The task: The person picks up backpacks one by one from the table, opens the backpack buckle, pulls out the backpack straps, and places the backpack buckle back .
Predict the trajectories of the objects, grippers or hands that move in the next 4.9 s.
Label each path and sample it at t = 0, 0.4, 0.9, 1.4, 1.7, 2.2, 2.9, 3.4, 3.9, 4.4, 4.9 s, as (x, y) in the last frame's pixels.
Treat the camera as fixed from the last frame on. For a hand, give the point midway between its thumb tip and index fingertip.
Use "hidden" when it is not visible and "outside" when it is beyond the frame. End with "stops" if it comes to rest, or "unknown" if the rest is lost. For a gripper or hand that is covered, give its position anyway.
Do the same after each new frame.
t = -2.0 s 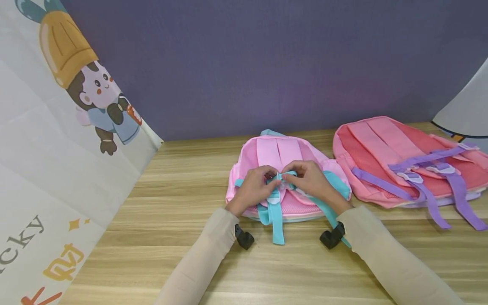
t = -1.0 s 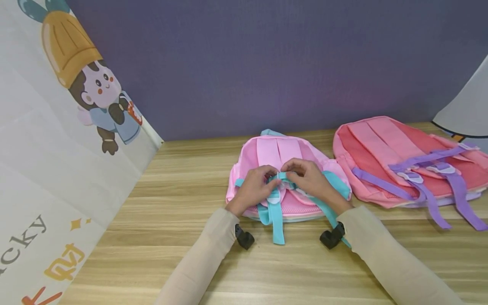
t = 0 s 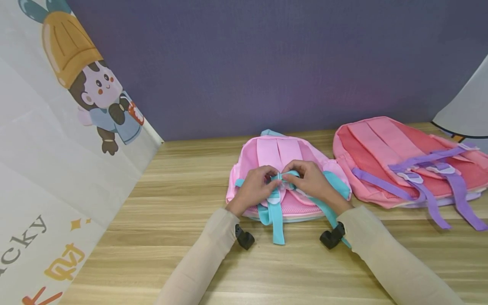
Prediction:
teal chest strap of pink backpack: (290, 174) (290, 173) (290, 172) (290, 172) (291, 171) (291, 168) (297, 173) (303, 169) (306, 171) (308, 174) (307, 177)
right hand: (285, 177) (287, 176) (284, 176) (287, 175) (289, 172) (291, 169) (305, 157) (317, 159) (327, 160) (331, 166) (316, 166)

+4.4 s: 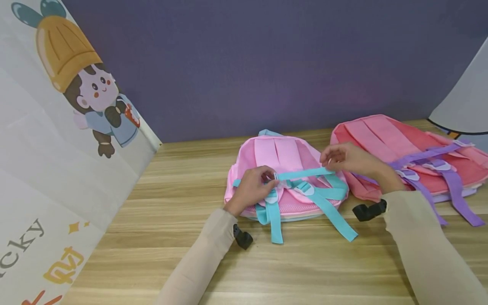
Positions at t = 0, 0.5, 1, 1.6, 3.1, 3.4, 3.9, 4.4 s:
teal chest strap of pink backpack: (304, 174) (303, 176) (293, 176) (290, 177) (295, 175) stops
small white slider buckle: (276, 176) (277, 176) (277, 176) (278, 176) (289, 176) stops
right hand: (327, 165) (313, 165) (286, 176) (283, 180) (294, 178) stops

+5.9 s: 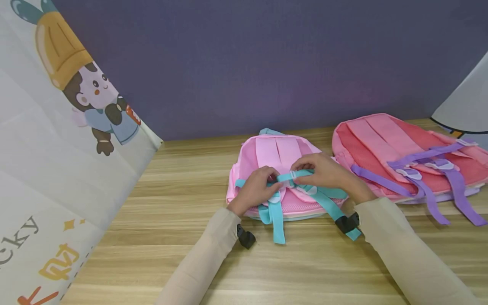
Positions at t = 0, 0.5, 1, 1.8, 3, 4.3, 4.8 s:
small white slider buckle: (294, 175) (296, 175) (298, 176) (303, 175) (308, 171) (320, 166) (323, 167)
right hand: (297, 177) (300, 178) (302, 179) (306, 180) (311, 175) (323, 170) (326, 171)

